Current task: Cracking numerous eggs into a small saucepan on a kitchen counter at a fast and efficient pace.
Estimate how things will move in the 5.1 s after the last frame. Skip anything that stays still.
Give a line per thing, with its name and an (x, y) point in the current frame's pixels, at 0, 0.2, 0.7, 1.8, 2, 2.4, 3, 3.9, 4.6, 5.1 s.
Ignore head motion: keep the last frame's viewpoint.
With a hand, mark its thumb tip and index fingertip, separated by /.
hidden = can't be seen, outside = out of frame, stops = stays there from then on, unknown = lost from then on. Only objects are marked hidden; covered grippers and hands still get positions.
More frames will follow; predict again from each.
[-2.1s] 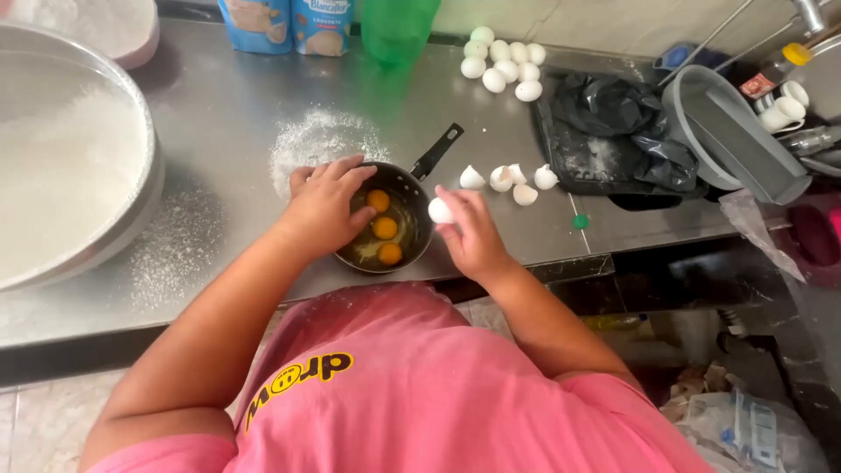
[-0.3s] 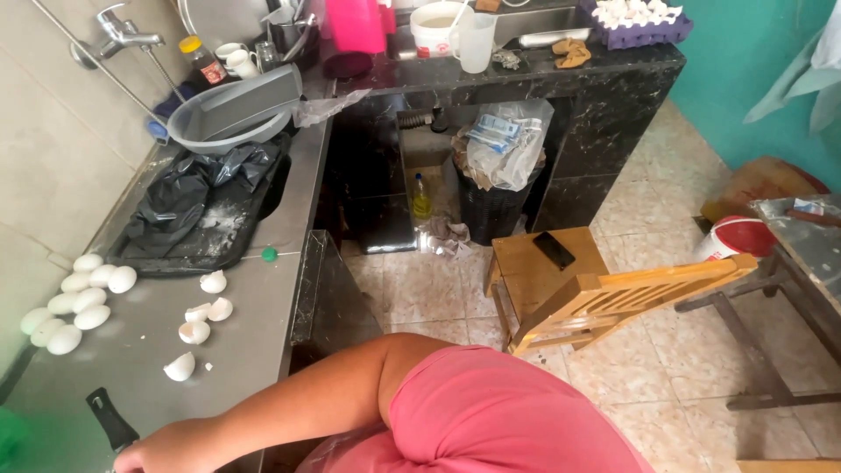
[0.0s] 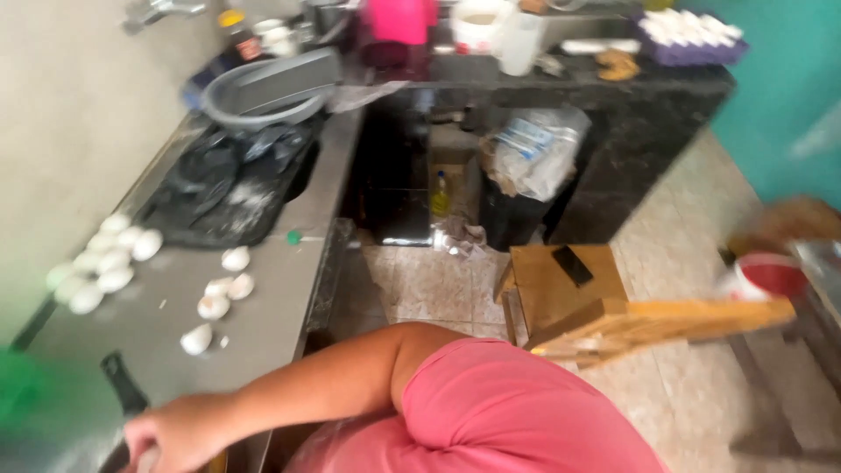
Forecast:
small black saucepan: (145, 453) (145, 453) (145, 453) outside outside outside outside outside stops
white egg: (147, 460) (153, 460) (138, 467) (228, 326) stops
white egg: (147, 244) (147, 244) (147, 244) (147, 244) (145, 245) (153, 247) (190, 409) (164, 443) stops
left hand: (180, 429)/(153, 412) (174, 470)/(134, 460) outside outside outside outside outside (162, 468)/(132, 460) (167, 465)/(134, 462) (162, 467)/(131, 468)
right hand: outside/(138, 464) (161, 463)/(139, 454) (167, 454)/(112, 463) (160, 259)/(142, 246) (155, 247)/(131, 241) (157, 255)/(139, 238) (198, 419)/(156, 411) (173, 449)/(141, 442) (176, 452)/(129, 457) (173, 456)/(127, 464)

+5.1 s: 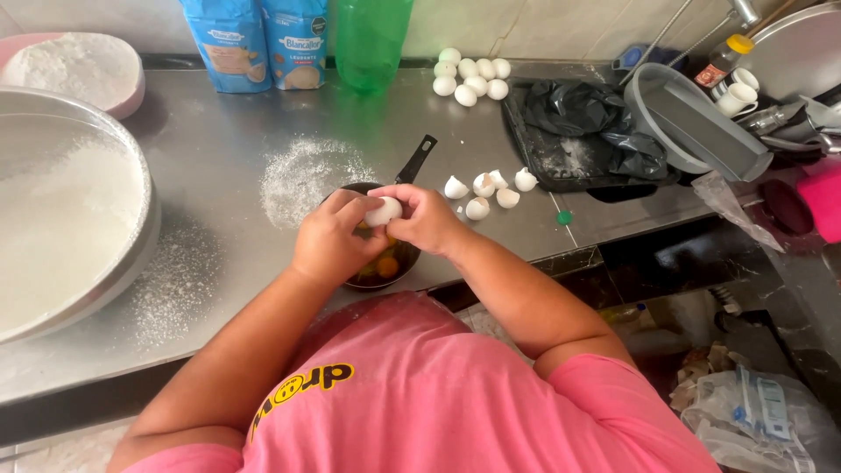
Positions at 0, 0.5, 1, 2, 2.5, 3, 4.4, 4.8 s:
white egg: (382, 212) (379, 208) (389, 200) (472, 161) stops
white egg: (465, 95) (465, 95) (465, 95) (466, 92) (463, 78) (417, 216) hidden (360, 200)
left hand: (380, 223)/(379, 204) (372, 218)/(373, 196) (379, 211)/(373, 184) (362, 230)/(356, 202) (375, 241)/(362, 193) (373, 250)/(359, 197) unknown
right hand: (390, 227)/(373, 197) (400, 224)/(372, 189) (386, 214)/(387, 171) (461, 105)/(473, 85) (462, 88)/(463, 64) (424, 228)/(413, 199) (385, 214)/(376, 203) (368, 224)/(362, 202)

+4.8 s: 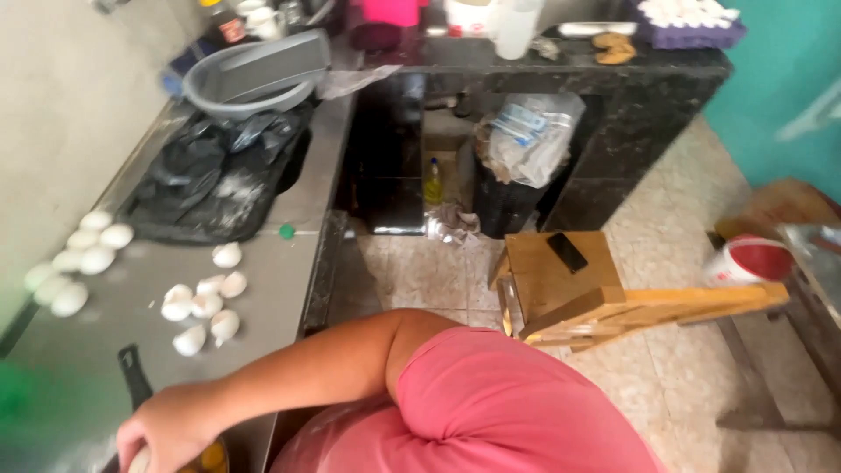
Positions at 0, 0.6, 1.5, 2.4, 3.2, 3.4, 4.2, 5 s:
small black saucepan: (184, 453) (184, 453) (184, 453) (184, 453) (184, 453) (184, 453) outside outside
white egg: (139, 461) outside outside (153, 469) outside (128, 452) (184, 278) (184, 278)
white egg: (116, 236) (116, 236) (116, 236) (116, 236) (116, 236) (116, 236) (110, 237) (192, 381)
left hand: (161, 445)/(159, 436) (145, 472)/outside outside outside outside outside/(82, 468) outside outside
right hand: outside outside/(117, 460) (165, 466)/(140, 459) (167, 464)/(139, 458) outside/(93, 470) outside/(95, 456) (120, 251)/(106, 229) (189, 395)/(146, 389)

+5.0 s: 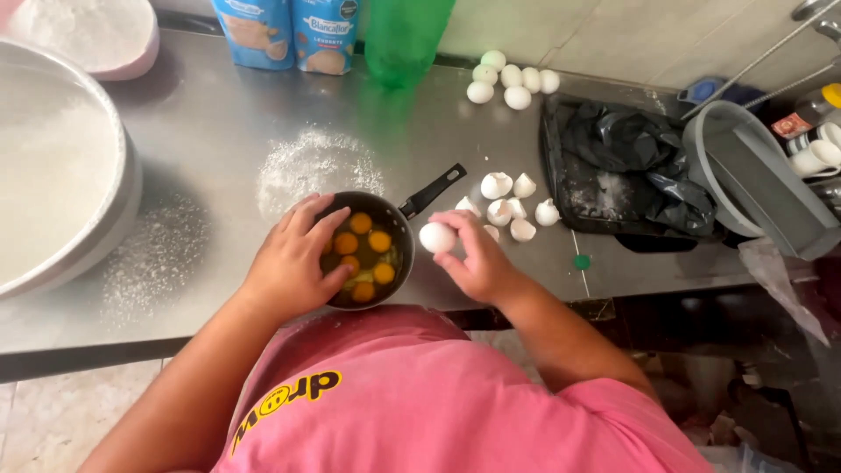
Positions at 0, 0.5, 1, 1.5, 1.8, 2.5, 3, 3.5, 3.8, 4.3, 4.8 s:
small black saucepan: (356, 251) (350, 256) (350, 268) (350, 268) (350, 268) (350, 268) (350, 268) (346, 254) (346, 253) stops
white egg: (438, 236) (421, 250) (380, 233) (368, 228) (365, 228) (373, 223) (388, 221) (540, 197) (524, 209) stops
white egg: (516, 97) (516, 97) (516, 97) (516, 97) (516, 97) (516, 97) (516, 97) (516, 97) (516, 97) (513, 96) (450, 225)
left hand: (350, 272)/(344, 211) (346, 275)/(342, 216) (375, 249)/(383, 213) (369, 246)/(366, 218) (366, 242)/(365, 218) (358, 241)/(362, 216) (380, 231)/(369, 214) (330, 238)/(330, 214) (334, 246)/(337, 223) (355, 263)/(349, 214) (359, 273)/(351, 218)
right hand: (436, 252)/(439, 216) (421, 268)/(428, 226) (402, 229)/(392, 210) (375, 236)/(377, 209) (375, 240)/(374, 210) (382, 234)/(381, 210) (380, 245)/(386, 206) (526, 212)/(546, 190) (530, 150)/(547, 133) (505, 107)/(517, 89) (446, 244)/(459, 207)

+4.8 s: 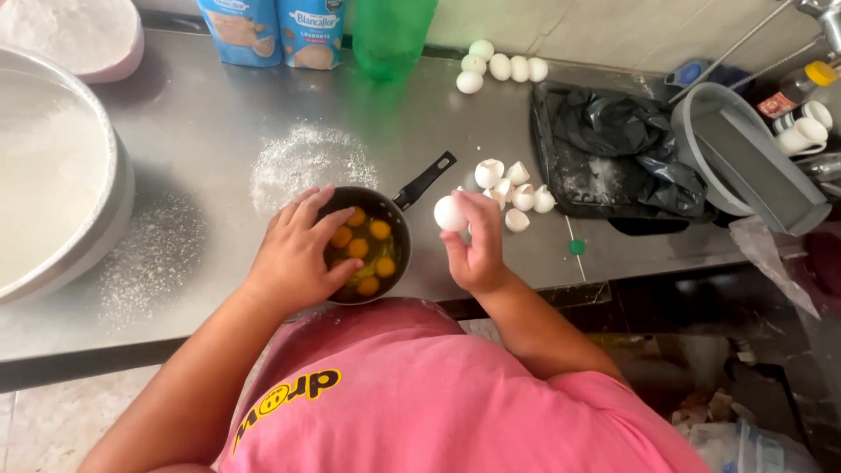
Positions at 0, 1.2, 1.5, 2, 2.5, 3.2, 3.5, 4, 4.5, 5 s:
small black saucepan: (353, 244) (350, 263) (350, 263) (350, 263) (350, 263) (342, 247) stops
white egg: (449, 213) (370, 226) (365, 223) (366, 222) (375, 223) (535, 222) stops
white egg: (469, 81) (469, 81) (469, 81) (469, 81) (469, 81) (469, 81) (469, 81) (459, 85) (443, 228) (413, 231)
left hand: (360, 266)/(349, 211) (372, 250)/(368, 215) (369, 241)/(360, 211) (352, 240)/(357, 213) (369, 230)/(372, 189) (332, 245)/(328, 200) (338, 250)/(327, 201) (342, 255)/(330, 201) stops
right hand: (446, 232)/(457, 195) (377, 236)/(377, 207) (368, 235)/(370, 207) (391, 231)/(370, 202) (361, 252)/(383, 196) (523, 238)/(549, 214) (528, 156)/(548, 134) (453, 100)/(461, 81) (445, 245)/(454, 209) (421, 245)/(426, 203)

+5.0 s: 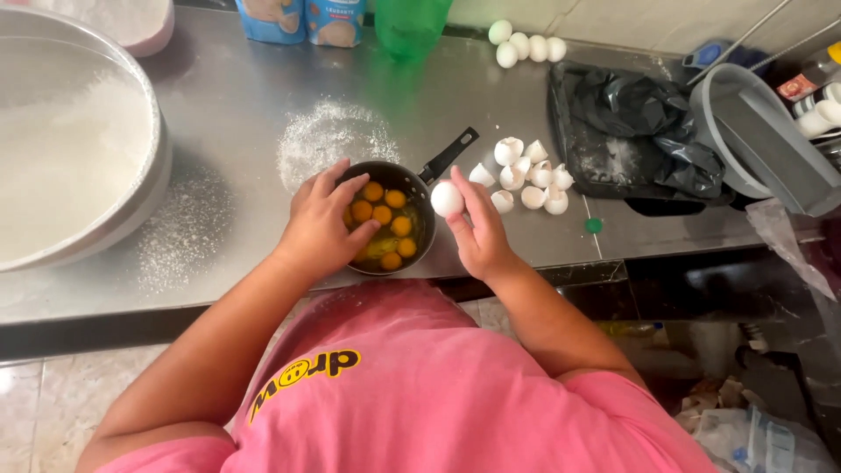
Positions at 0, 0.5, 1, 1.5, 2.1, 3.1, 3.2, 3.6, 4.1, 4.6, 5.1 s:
white egg: (447, 198) (405, 198) (395, 202) (395, 195) (396, 196) (538, 168) (532, 168) (510, 183) stops
white egg: (507, 54) (507, 54) (507, 54) (507, 54) (507, 54) (507, 54) (507, 54) (507, 54) (509, 44) (466, 162) (462, 204)
left hand: (375, 227)/(363, 176) (397, 214)/(402, 186) (393, 217)/(399, 190) (393, 209)/(395, 183) (386, 208)/(393, 182) (375, 204)/(367, 171) (367, 205)/(359, 174) (368, 211)/(365, 181) (383, 219)/(375, 162) (397, 225)/(371, 163) (398, 230)/(373, 173)
right hand: (454, 213)/(459, 172) (408, 214)/(404, 183) (397, 216)/(392, 186) (399, 208)/(389, 174) (416, 213)/(395, 178) (518, 186)/(547, 151) (517, 186)/(539, 152) (505, 172)/(521, 136) (497, 62)/(510, 35) (466, 175)/(463, 155) (459, 219)/(465, 185)

